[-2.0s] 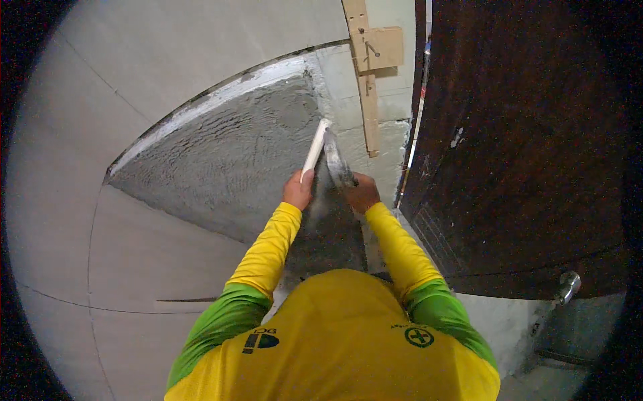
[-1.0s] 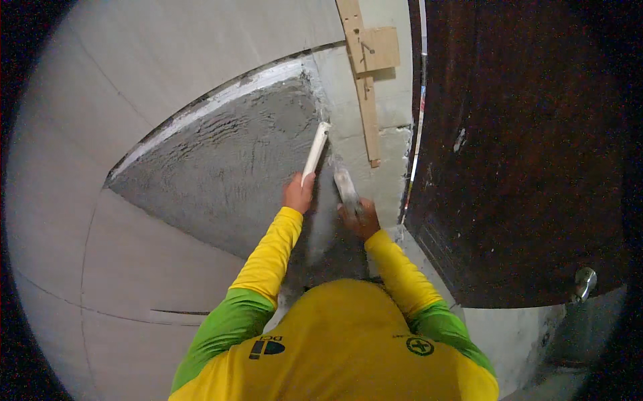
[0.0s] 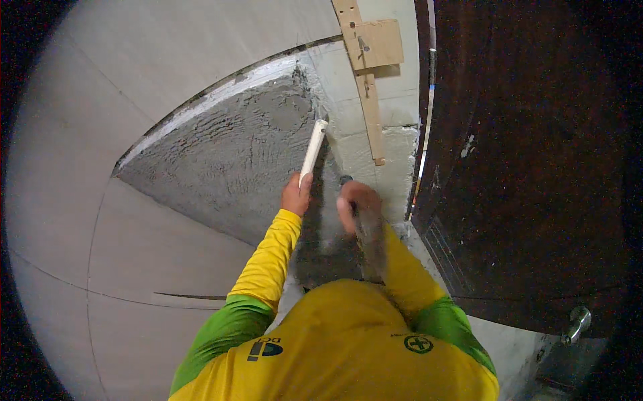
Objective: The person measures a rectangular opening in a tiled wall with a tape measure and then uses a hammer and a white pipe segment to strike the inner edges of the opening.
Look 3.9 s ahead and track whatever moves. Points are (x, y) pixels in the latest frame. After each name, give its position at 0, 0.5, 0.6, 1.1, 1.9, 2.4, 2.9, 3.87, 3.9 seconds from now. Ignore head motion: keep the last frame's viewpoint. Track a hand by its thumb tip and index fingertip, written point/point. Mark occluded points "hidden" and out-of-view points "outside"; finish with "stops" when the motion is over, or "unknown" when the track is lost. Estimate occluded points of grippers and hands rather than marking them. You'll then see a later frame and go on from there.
white pipe segment: (309, 161) (313, 159) (313, 160) (311, 165) (313, 166) (327, 184) (326, 159) stops
claw hammer with black handle: (366, 221) (351, 175) (358, 174) (343, 195) (371, 185) (406, 226) (400, 202) (382, 169) (389, 169)
left hand: (310, 175)/(306, 180) (312, 173)/(308, 180) (313, 169)/(308, 177) (311, 177)/(306, 181) (314, 173)/(311, 182) (329, 194)/(319, 201) (331, 165)/(330, 184) stops
right hand: (339, 199)/(343, 195) (352, 185)/(362, 189) (351, 179)/(358, 189) (341, 208)/(349, 191) (355, 192)/(356, 182) (391, 224)/(392, 201) (386, 215)/(390, 208) (365, 183)/(369, 174) (365, 186)/(369, 170)

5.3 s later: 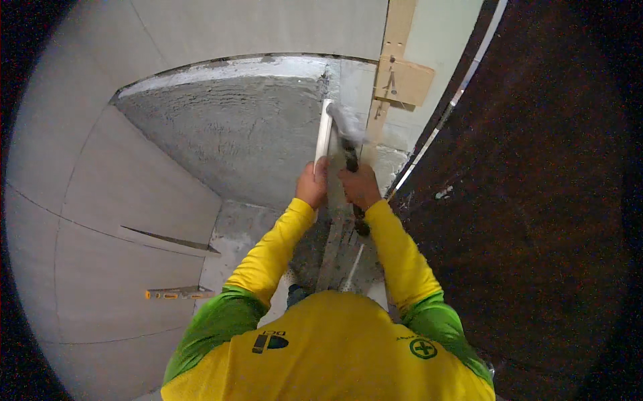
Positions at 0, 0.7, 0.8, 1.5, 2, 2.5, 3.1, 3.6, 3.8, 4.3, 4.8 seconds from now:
white pipe segment: (321, 153) (308, 155) (326, 149) (353, 168) (315, 167) (314, 156) (315, 160) (310, 160) (311, 158) (300, 148) (297, 150)
claw hammer with black handle: (353, 164) (370, 188) (357, 154) (377, 227) (371, 217) (373, 186) (352, 182) (350, 163) (352, 175) (357, 234) (371, 256)
left hand: (323, 161)/(322, 172) (309, 160)/(310, 169) (331, 155)/(328, 166) (345, 173)/(364, 182) (318, 176)/(313, 183) (315, 163)/(311, 172) (316, 166)/(319, 184) (310, 163)/(315, 182) (313, 162)/(315, 181) (303, 164)/(302, 168) (308, 169)/(303, 170)
right hand: (345, 173)/(349, 179) (329, 174)/(340, 170) (351, 161)/(359, 162) (363, 243)/(370, 226) (356, 229)/(362, 210) (348, 191)/(350, 190) (339, 184)/(344, 179) (335, 181)/(336, 178) (337, 169)/(341, 159) (344, 245)/(350, 233) (359, 268)/(361, 269)

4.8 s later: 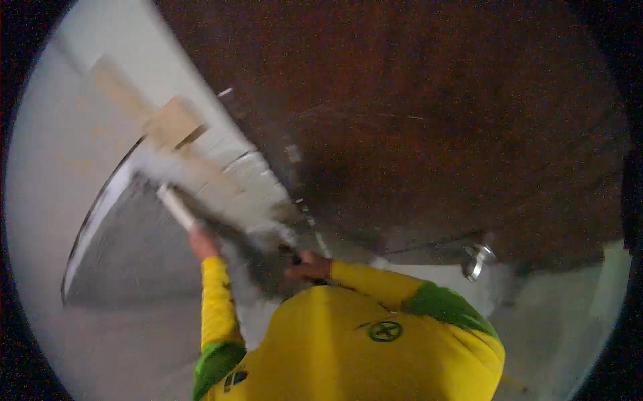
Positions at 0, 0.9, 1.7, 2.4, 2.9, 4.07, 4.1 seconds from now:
white pipe segment: (186, 219) (195, 209) (193, 213) (217, 223) (196, 223) stops
claw hammer with black handle: (292, 257) (279, 261) (219, 202) (239, 210) (254, 221) (224, 248) (217, 240)
left hand: (204, 227)/(203, 228) (200, 221)/(206, 225) (196, 219)/(205, 225) (218, 230)/(230, 238) (200, 229)/(205, 238) (199, 232)/(208, 232) (199, 229)/(208, 229)
right hand: (288, 275)/(295, 273) (272, 277)/(275, 276) (208, 210)/(212, 202) (228, 229)/(230, 218) (247, 237)/(250, 231) (205, 241)/(206, 231) (207, 236)/(208, 227)

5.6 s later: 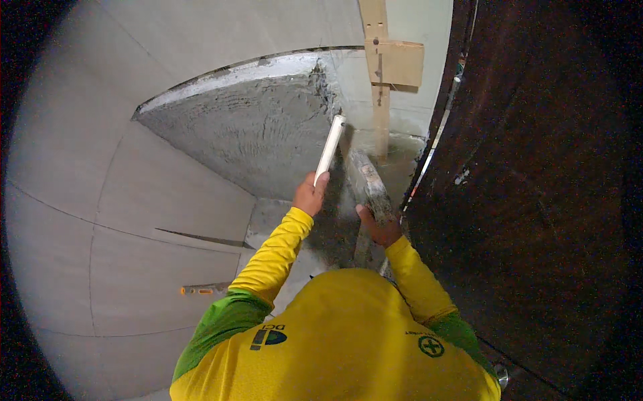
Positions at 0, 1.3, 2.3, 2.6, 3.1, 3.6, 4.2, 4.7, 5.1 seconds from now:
white pipe segment: (325, 163) (318, 173) (312, 158) (313, 156) (311, 156) (320, 149) (318, 160) (324, 164) (325, 158)
claw hammer with black handle: (375, 202) (365, 209) (343, 185) (337, 191) (335, 188) (345, 203) (364, 198) (366, 189) (374, 176)
left hand: (326, 175)/(321, 183) (316, 182)/(313, 185) (310, 167)/(304, 168) (310, 166)/(306, 166) (308, 164)/(302, 165) (315, 161)/(308, 162) (317, 169)/(315, 178) (326, 175)/(319, 182) (328, 166)/(323, 176)
right hand: (361, 219)/(359, 208) (359, 222)/(364, 206) (345, 194)/(351, 186) (337, 200)/(342, 186) (335, 201)/(341, 191) (343, 197)/(347, 189) (349, 190)/(347, 181) (352, 201)/(356, 185) (353, 179)/(356, 171)

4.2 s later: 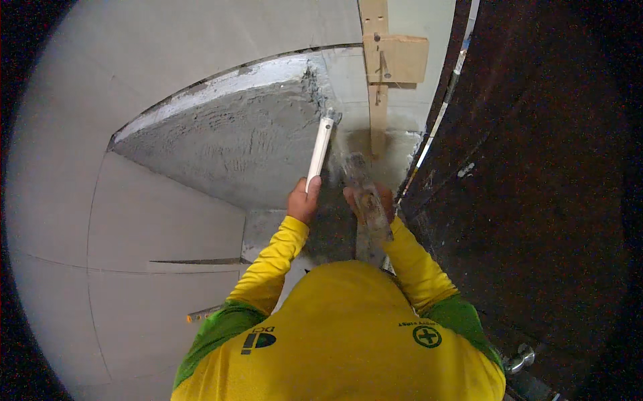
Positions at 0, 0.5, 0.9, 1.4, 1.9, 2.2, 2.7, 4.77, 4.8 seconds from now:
white pipe segment: (315, 168) (323, 173) (323, 167) (323, 164) (324, 161) (326, 159) (339, 178) (293, 161) (293, 160)
claw hammer with black handle: (370, 203) (371, 193) (380, 180) (384, 182) (365, 163) (360, 157) (405, 198) (335, 208) (327, 198)
left hand: (317, 179)/(314, 188) (327, 184)/(319, 192) (328, 175)/(323, 185) (327, 171)/(325, 181) (328, 170)/(329, 184) (330, 162)/(336, 180) (344, 187)/(337, 193) (290, 175)/(274, 177) (289, 175)/(273, 176)
right hand: (353, 197)/(349, 187) (359, 209)/(360, 191) (359, 186)/(360, 177) (358, 177)/(366, 174) (358, 184)/(361, 176) (354, 169)/(358, 171) (390, 216)/(393, 194) (317, 198)/(317, 206) (315, 193)/(314, 202)

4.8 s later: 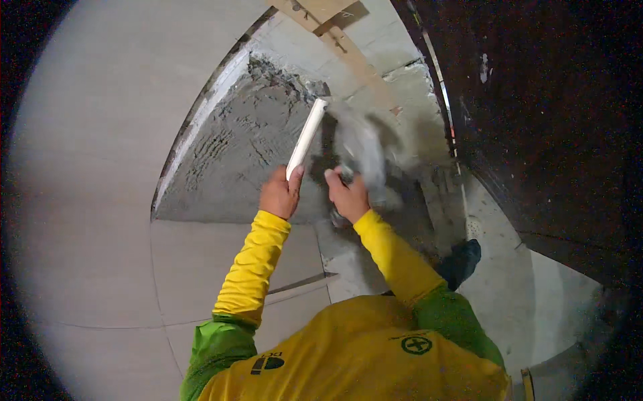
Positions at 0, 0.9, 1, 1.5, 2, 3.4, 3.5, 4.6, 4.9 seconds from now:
white pipe segment: (298, 153) (300, 153) (298, 152) (298, 150) (299, 147) (343, 133) (340, 134) (343, 127) (343, 122)
claw hammer with black handle: (349, 175) (346, 167) (362, 178) (373, 197) (344, 164) (432, 187) (433, 179) (368, 99) (369, 103)
left hand: (299, 169)/(288, 178) (302, 167)/(289, 175) (302, 168)/(288, 176) (300, 165)/(287, 173) (301, 158)/(288, 167) (350, 146)/(349, 149) (345, 146)/(352, 152) (356, 133)/(359, 140) (357, 131)/(364, 137)
right hand: (333, 176)/(337, 186) (334, 175)/(338, 184) (337, 180)/(340, 189) (333, 180)/(335, 189) (328, 167)/(334, 178) (421, 209)/(426, 215) (423, 200)/(428, 205) (364, 124)/(373, 126) (370, 124)/(378, 126)

